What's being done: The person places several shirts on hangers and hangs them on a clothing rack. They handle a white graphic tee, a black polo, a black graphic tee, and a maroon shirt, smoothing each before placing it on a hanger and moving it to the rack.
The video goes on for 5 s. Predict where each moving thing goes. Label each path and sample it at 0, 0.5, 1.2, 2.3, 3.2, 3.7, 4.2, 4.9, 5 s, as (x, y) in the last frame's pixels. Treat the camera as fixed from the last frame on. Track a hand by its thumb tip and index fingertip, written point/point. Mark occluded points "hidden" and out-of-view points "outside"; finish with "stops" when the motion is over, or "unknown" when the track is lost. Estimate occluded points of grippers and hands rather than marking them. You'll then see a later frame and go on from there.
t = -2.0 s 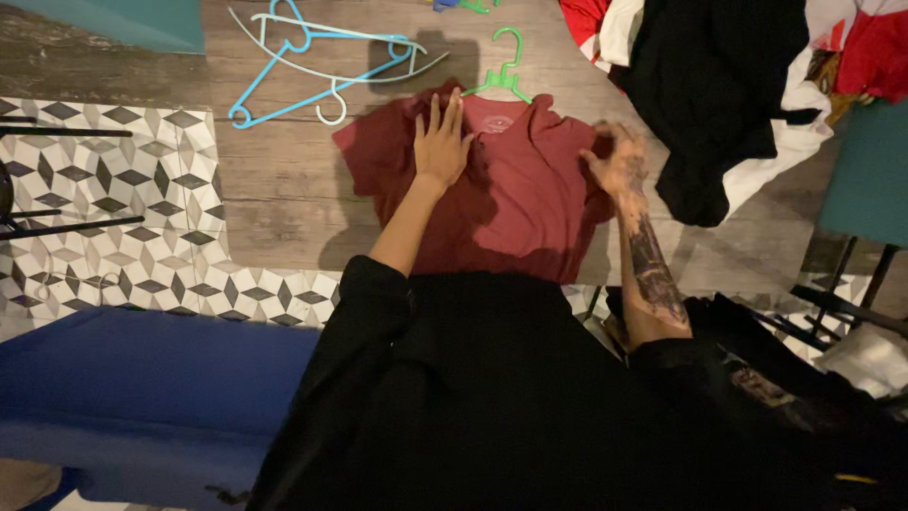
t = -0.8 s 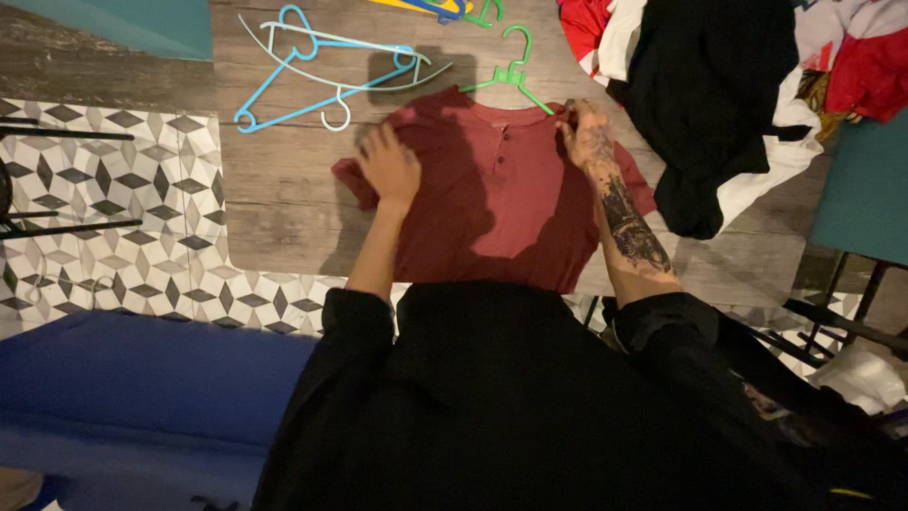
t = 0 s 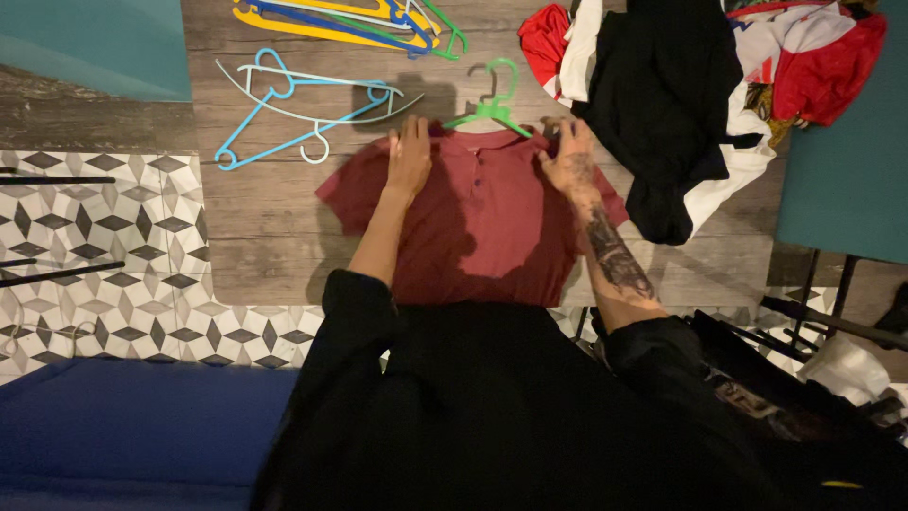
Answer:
maroon shirt: (480, 216) (506, 210) (578, 259) (721, 382) (744, 366) (784, 349) (748, 347) (718, 365) (718, 365)
green plastic hanger: (492, 111) (547, 143) (719, 346) outside outside (853, 406) (813, 463) stops
left hand: (421, 147)/(423, 121) (451, 145)/(450, 127) (637, 262)/(645, 241) outside outside (859, 403)/(878, 381) (708, 398)/(759, 388) (613, 373)/(622, 354) (581, 339)/(595, 320)
right hand: (544, 154)/(551, 124) (602, 192)/(607, 177) (699, 472)/(720, 474) outside outside outside outside outside (752, 465)/(790, 476)

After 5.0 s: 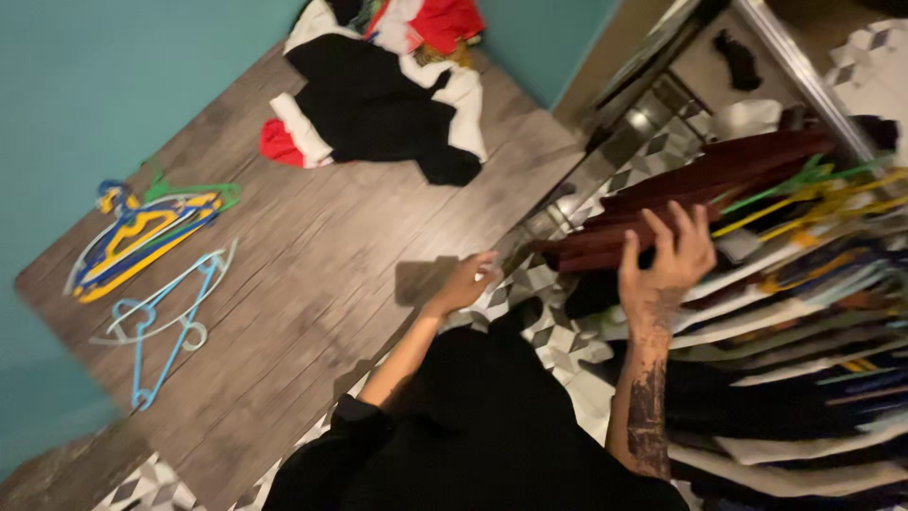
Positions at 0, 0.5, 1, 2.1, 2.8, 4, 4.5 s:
black graphic tee: (376, 106) (376, 106) (376, 106) (291, 47) (303, 110) (261, 201) (250, 239)
white garment: (461, 99) (461, 99) (461, 99) (461, 99) (461, 99) (355, 56) (402, 60)
left hand: (497, 273)/(496, 252) (345, 253)/(333, 236) (322, 154)/(294, 128) (309, 106)/(296, 106) (315, 157)/(310, 144) (195, 269)/(184, 274) (240, 306)/(168, 333)
right hand: (629, 232)/(649, 212) (402, 243)/(404, 197) (380, 125)/(380, 84) (333, 80)/(329, 75) (343, 97)/(343, 91) (382, 108)/(371, 100) (338, 194)/(360, 162)

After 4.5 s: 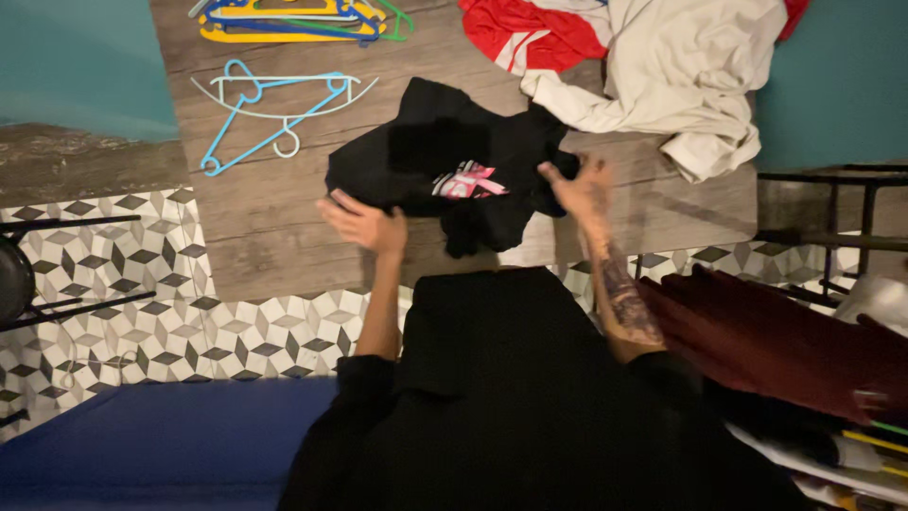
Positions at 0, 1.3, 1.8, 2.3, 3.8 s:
black graphic tee: (447, 163) (454, 185) (467, 185) (472, 184) (455, 155)
left hand: (395, 207)/(334, 194) (412, 244)/(393, 210) (409, 236)/(395, 202) (435, 235)/(414, 212) (387, 111)/(375, 101)
right hand: (544, 173)/(583, 156) (466, 246)/(485, 199) (472, 221)/(509, 181) (511, 204)/(510, 161) (530, 57)/(538, 33)

